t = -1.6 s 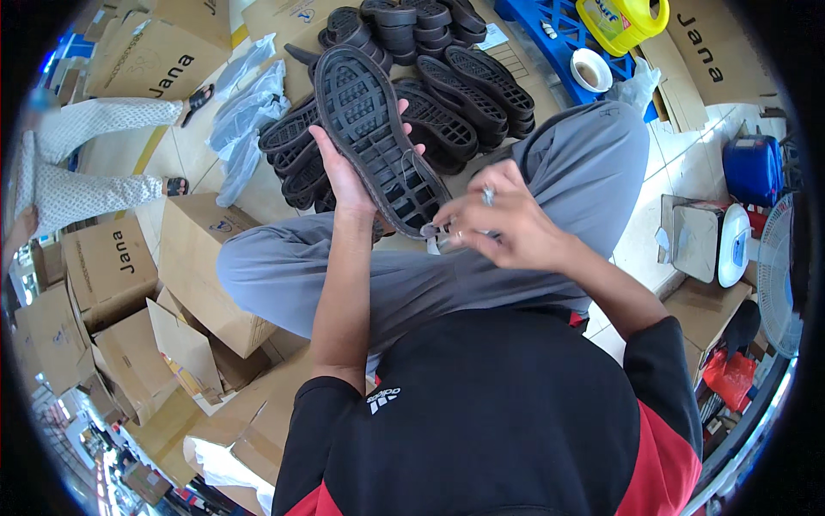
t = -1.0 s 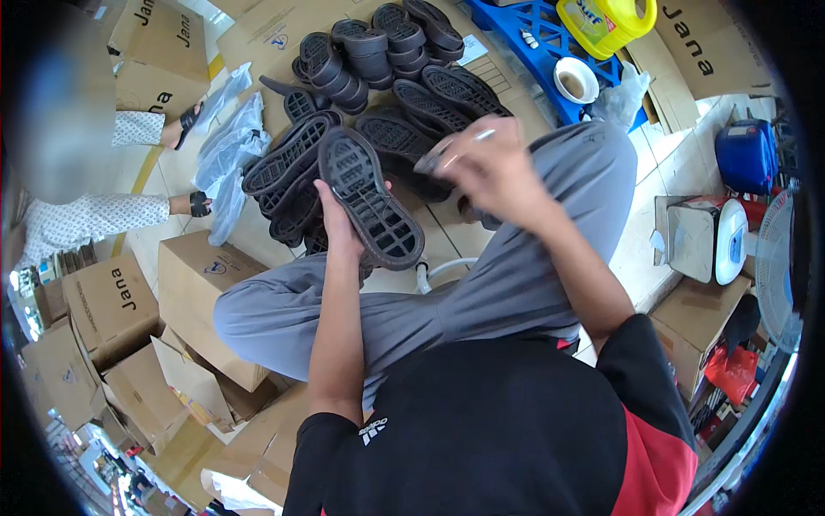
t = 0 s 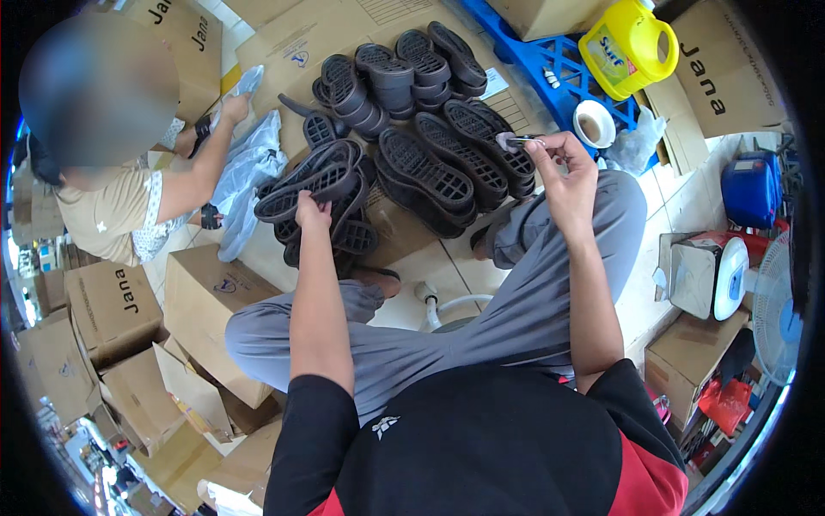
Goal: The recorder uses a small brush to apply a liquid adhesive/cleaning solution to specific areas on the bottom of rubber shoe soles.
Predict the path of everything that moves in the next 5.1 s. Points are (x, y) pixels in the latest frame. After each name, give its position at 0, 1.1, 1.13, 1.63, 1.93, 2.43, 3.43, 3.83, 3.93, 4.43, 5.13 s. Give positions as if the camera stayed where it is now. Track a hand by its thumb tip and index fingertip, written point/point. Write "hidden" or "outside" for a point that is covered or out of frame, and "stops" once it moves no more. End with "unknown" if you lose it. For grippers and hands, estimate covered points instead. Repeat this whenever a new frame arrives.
small metal-handled swab brush: (518, 141) (389, 203) (386, 205) (420, 374) (434, 282) (432, 240) (388, 293) (438, 333) (420, 285) (503, 227) (624, 124)
dark rubber shoe sole: (309, 184) (410, 306) (411, 305) (363, 282) (397, 289) (400, 285) (394, 266) (398, 249) (406, 253) (386, 221) (425, 166)
left hand: (307, 186)/(314, 189) (344, 315)/(433, 271) (343, 312)/(432, 270) (299, 290)/(384, 250) (322, 288)/(419, 262) (334, 285)/(426, 267) (334, 259)/(398, 236) (334, 242)/(408, 219) (338, 246)/(411, 224) (339, 217)/(374, 205) (366, 183)/(365, 179)
right hand: (531, 145)/(536, 148) (415, 202)/(405, 212) (412, 206)/(404, 216) (434, 372)/(440, 370) (460, 304)/(465, 300) (456, 279)/(456, 264) (425, 312)/(417, 308) (450, 324)/(451, 321) (437, 284)/(439, 279) (520, 249)/(524, 246) (630, 126)/(628, 129)

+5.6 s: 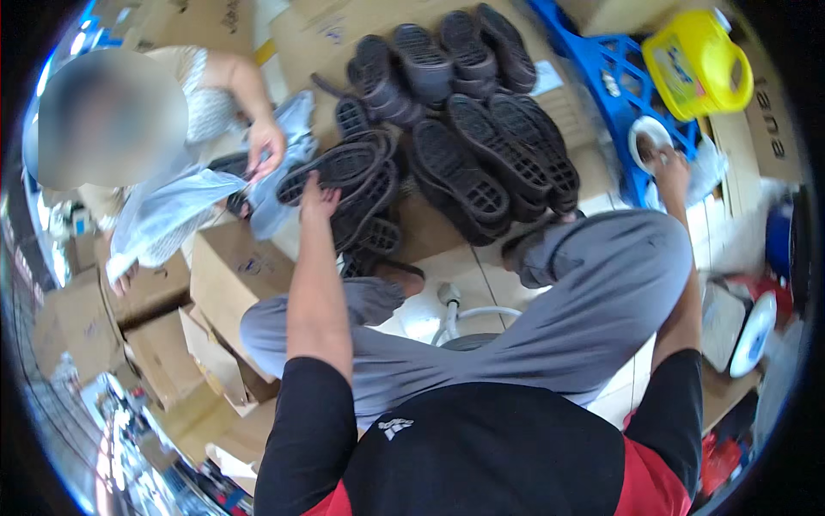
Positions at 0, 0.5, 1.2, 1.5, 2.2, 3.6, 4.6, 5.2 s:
small metal-handled swab brush: (652, 152) (674, 151) (717, 189) (743, 186) (430, 274) (409, 276) (376, 342) (432, 389)
dark rubber shoe sole: (330, 172) (315, 235) (291, 463) (353, 413) (429, 326) (404, 331) (398, 310) (383, 284)
left hand: (314, 173)/(318, 179) (301, 252)/(306, 217) (274, 443)/(270, 432) (268, 350)/(334, 337) (368, 342)/(451, 312) (331, 331)/(433, 314) (327, 304)/(397, 272) (319, 288)/(402, 261)
right hand: (653, 152)/(657, 151) (682, 152)/(679, 157) (726, 198)/(719, 198) (759, 209)/(749, 203) (471, 280)/(456, 280) (445, 304)/(442, 304) (405, 356)/(403, 357) (452, 395)/(450, 394)

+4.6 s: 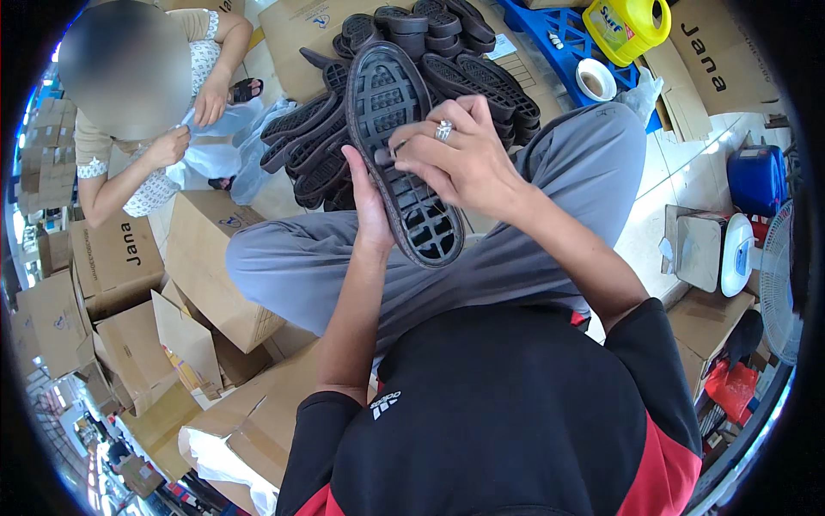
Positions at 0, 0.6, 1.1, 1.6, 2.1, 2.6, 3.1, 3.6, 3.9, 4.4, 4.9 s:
small metal-handled swab brush: (389, 155) (442, 239) (419, 186) (529, 84) (532, 89) (551, 75) (601, 87) (620, 90) (633, 61) (459, 39) (439, 239)
dark rubber shoe sole: (402, 155) (388, 138) (396, 149) (409, 172) (437, 96) (453, 103) stops
dark rubber shoe sole: hidden hidden (312, 128) (312, 128) (312, 128) (319, 130) (392, 117) (476, 87) (485, 101) (466, 147) (398, 134)
left hand: (336, 149)/(399, 126) (327, 146)/(402, 125) (338, 145)/(409, 128) (382, 158)/(407, 172) (411, 114)/(418, 127) (330, 141)/(329, 144) (341, 196)/(377, 149) (390, 141)/(436, 128) (396, 133)/(480, 128) (396, 163)/(473, 150) (336, 145)/(417, 118)
right hand: (417, 174)/(417, 166) (465, 246)/(463, 239) (450, 209)/(446, 205) (544, 92)/(546, 88) (549, 96)/(552, 94) (573, 79)/(573, 81) (600, 86)/(603, 87) (629, 90)/(627, 95) (650, 75)/(639, 73) (489, 41)/(476, 54) (459, 236)/(462, 230)

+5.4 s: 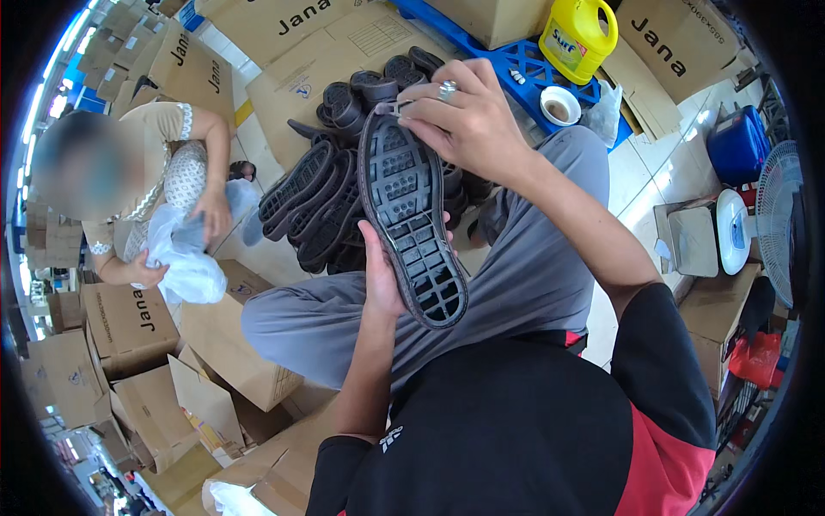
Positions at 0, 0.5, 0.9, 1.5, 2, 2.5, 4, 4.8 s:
small metal-handled swab brush: (392, 110) (446, 215) (447, 241) (452, 243) (462, 217) (450, 253) (457, 162) (505, 111)
dark rubber shoe sole: (410, 217) (399, 177) (408, 163) (409, 171) (412, 177) (398, 187) (243, 372) (247, 362)
left hand: (355, 221)/(427, 199) (352, 187)/(413, 167) (361, 171)/(421, 149) (363, 179)/(422, 155) (363, 183)/(424, 164) (350, 195)/(406, 162) (229, 388)/(245, 360) (224, 349)/(235, 350)
right hand: (417, 124)/(420, 115) (478, 236)/(475, 224) (468, 241)/(468, 233) (479, 256)/(475, 247) (484, 224)/(481, 216) (469, 252)/(475, 246) (478, 156)/(474, 159) (530, 112)/(526, 115)

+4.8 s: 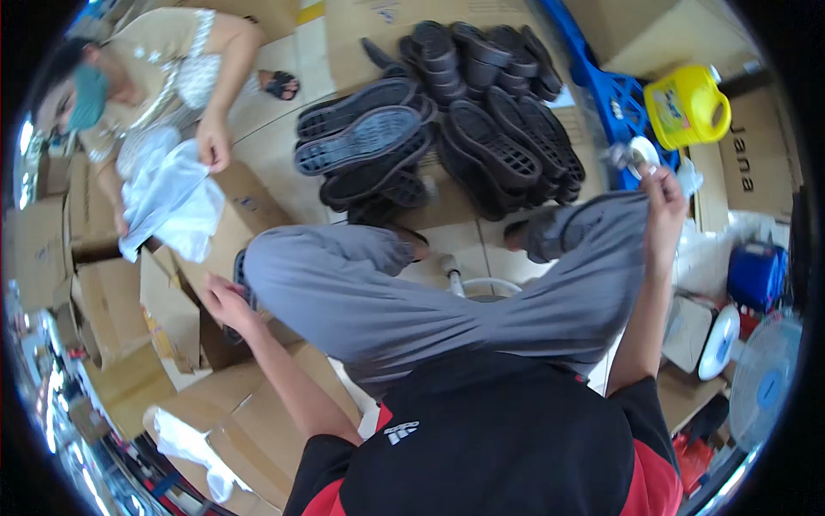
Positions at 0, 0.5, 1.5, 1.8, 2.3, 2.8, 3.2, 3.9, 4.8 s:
small metal-handled swab brush: (627, 157) (644, 164) (674, 164) (504, 150) (472, 197) (464, 321) (486, 238) (501, 249) (450, 229)
dark rubber shoe sole: (240, 294) (241, 301) (243, 316) stops
dark rubber shoe sole: (358, 139) (366, 138) (471, 217) (468, 240) (472, 244) (414, 209) (422, 247) (449, 223) (439, 218)
left hand: (215, 272)/(228, 275) (346, 151)/(346, 122) (431, 195)/(500, 180) (405, 231)/(501, 211) (416, 221)/(496, 205) (326, 204)/(446, 160) (343, 218)/(465, 211) (378, 198)/(483, 190) (368, 198)/(441, 167)
right hand: (648, 174)/(643, 173) (646, 165)/(648, 167) (696, 184)/(685, 175) (541, 160)/(526, 170) (504, 200)/(499, 200) (485, 327)/(493, 326) (517, 271)/(528, 269) (524, 288)/(525, 273) (483, 263)/(480, 253)

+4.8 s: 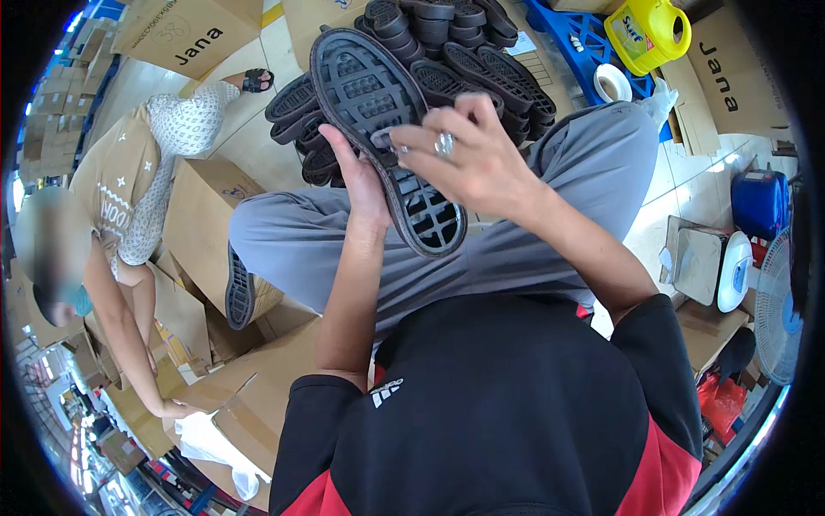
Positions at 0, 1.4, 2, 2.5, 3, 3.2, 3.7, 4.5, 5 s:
small metal-handled swab brush: (391, 141) (479, 115) (632, 53) (612, 90) (649, 91) (643, 61) (436, 47) (467, 202) (447, 38)
dark rubber shoe sole: (387, 142) (219, 271) (211, 269) stops
dark rubber shoe sole: (291, 98) (291, 98) (291, 98) (294, 97) (404, 112) (444, 125) (448, 141) (402, 121) (432, 144)
left hand: (314, 131)/(387, 102) (210, 279)/(212, 262) (286, 96)/(293, 120) (266, 122)/(276, 119) (328, 123)/(400, 94) (377, 131)/(454, 121) (390, 154)/(471, 140) (334, 124)/(423, 105) (363, 136)/(457, 139)
right hand: (432, 169)/(425, 157) (501, 124)/(502, 121) (638, 59)/(640, 58) (617, 90)/(620, 92) (660, 95)/(653, 95) (662, 78)/(650, 72) (458, 42)/(451, 56) (487, 206)/(491, 201) (472, 62)/(469, 51)

